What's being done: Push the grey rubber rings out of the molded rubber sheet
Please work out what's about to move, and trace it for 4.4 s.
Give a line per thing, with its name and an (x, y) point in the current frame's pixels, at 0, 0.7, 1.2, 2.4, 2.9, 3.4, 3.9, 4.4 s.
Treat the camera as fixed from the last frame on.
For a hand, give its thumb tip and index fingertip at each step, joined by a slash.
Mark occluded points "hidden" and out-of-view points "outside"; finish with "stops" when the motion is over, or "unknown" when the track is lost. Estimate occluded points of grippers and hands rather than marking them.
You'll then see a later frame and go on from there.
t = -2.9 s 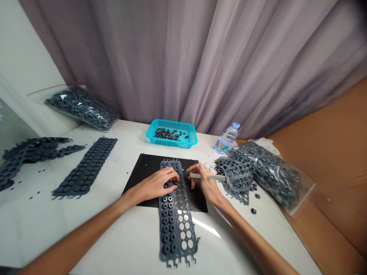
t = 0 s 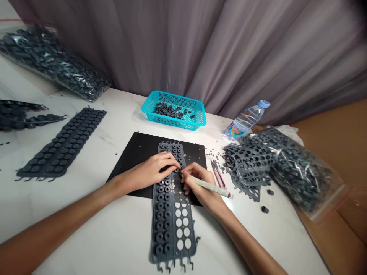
white pen-shaped tool: (208, 186) (209, 184) (208, 184) (216, 186) (214, 185) (213, 186) stops
small grey rubber ring: hidden hidden hidden (176, 160) (180, 165) (178, 163) (178, 143) hidden
left hand: (175, 167)/(180, 170) (175, 167)/(181, 170) (176, 167)/(180, 170) (177, 156)/(178, 158) (179, 161)/(187, 161) (177, 160)/(185, 161) (181, 146)/(183, 141) (186, 123)/(192, 118)
right hand: (183, 174)/(184, 177) (183, 174)/(184, 175) (183, 175)/(184, 176) (190, 168)/(190, 169) (189, 167)/(189, 171) (188, 167)/(189, 173) stops

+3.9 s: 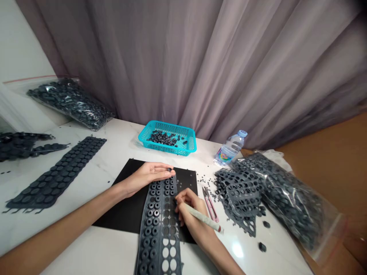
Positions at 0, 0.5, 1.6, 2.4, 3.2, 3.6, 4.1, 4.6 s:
grey molded rubber sheet with rings and empty holes: (161, 219) (161, 219) (162, 226) stops
white pen-shaped tool: (200, 216) (202, 215) (204, 204) (202, 213) (201, 214) (201, 217) (204, 208) (204, 209)
left hand: (171, 173)/(175, 168) (177, 151)/(183, 146) (172, 198)/(173, 198) (171, 199)/(175, 198) (171, 199)/(175, 198) (172, 193)/(174, 196) (171, 199)/(175, 196) (172, 198)/(177, 196)

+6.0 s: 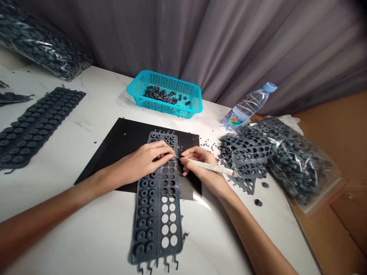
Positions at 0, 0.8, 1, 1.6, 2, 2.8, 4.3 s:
white pen-shaped tool: (210, 167) (208, 168) (208, 168) (205, 173) (203, 172) (209, 170) (213, 172)
right hand: (181, 160)/(183, 157) (183, 162)/(183, 161) (183, 162)/(183, 161) (180, 162)/(181, 165) (178, 162)/(182, 167) (181, 164)/(183, 164) (184, 162)/(185, 161)

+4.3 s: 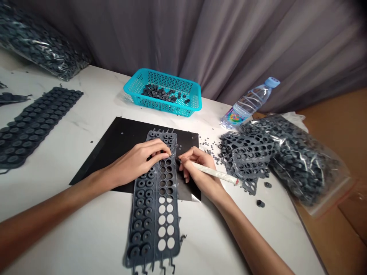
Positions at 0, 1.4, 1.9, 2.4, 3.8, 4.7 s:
white pen-shaped tool: (212, 172) (197, 177) (197, 177) (196, 177) (172, 181) (177, 192)
left hand: (169, 155)/(169, 157) (160, 155)/(165, 156) (162, 156)/(165, 156) (162, 156)/(167, 155) (164, 148)/(166, 151) (155, 149)/(159, 137)
right hand: (182, 161)/(183, 161) (170, 159)/(171, 162) (169, 158)/(171, 163) (170, 160)/(172, 164) (172, 160)/(170, 151) (165, 173)/(174, 173)

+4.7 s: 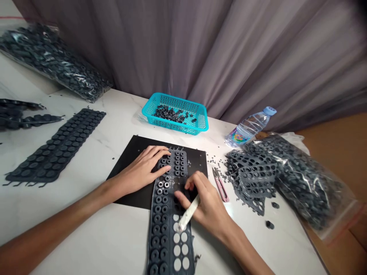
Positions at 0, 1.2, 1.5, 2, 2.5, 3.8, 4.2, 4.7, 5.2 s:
grey molded rubber sheet with rings and empty holes: (170, 205) (169, 156) (170, 164) (164, 163) (166, 156) (164, 156) stops
white pen-shaped tool: (190, 210) (182, 152) (191, 175) (176, 149) (183, 160) (199, 210) (199, 211) (193, 220) (200, 214)
small grey rubber ring: hidden hidden hidden hidden hidden hidden (164, 188) (162, 181) (160, 174)
left hand: (169, 167)/(172, 155) (148, 184)/(143, 183) (154, 165)/(152, 158) (156, 181)/(145, 173) (162, 165)/(156, 149) (160, 189)/(163, 188) (160, 190)/(165, 187) (158, 168)/(158, 170) (159, 172)/(165, 170)
right hand: (179, 191)/(187, 190) (190, 141)/(184, 139) (188, 164)/(194, 166) (176, 146)/(173, 139) (184, 144)/(179, 140) (171, 189)/(172, 194) (171, 191)/(172, 196) (170, 195)/(169, 199) (177, 190)/(177, 186)

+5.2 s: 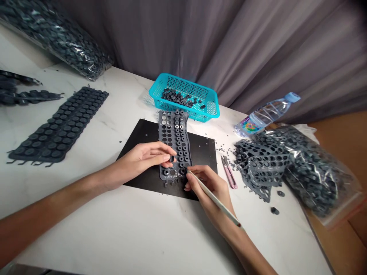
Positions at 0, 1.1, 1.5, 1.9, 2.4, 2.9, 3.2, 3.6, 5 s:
white pen-shaped tool: (213, 199) (214, 200) (213, 199) (212, 198) (209, 196) (210, 198) (207, 195) (203, 196) (203, 197)
small grey rubber ring: (172, 159) (178, 168) (180, 168) (180, 168) hidden hidden hidden hidden hidden
left hand: (172, 156)/(176, 155) (178, 167)/(184, 165) (180, 168)/(184, 165) (179, 169)/(182, 165) (182, 124)/(183, 123) (183, 117)/(185, 119) (165, 178)/(169, 175) (165, 175)/(170, 174) (165, 175)/(170, 174)
right hand: (189, 175)/(188, 172) (187, 177)/(185, 179) (187, 177)/(185, 179) (185, 178)/(184, 178) (184, 175)/(183, 179) (185, 175)/(184, 180) (180, 176)/(181, 181) (175, 178)/(176, 184) (174, 178)/(176, 184)

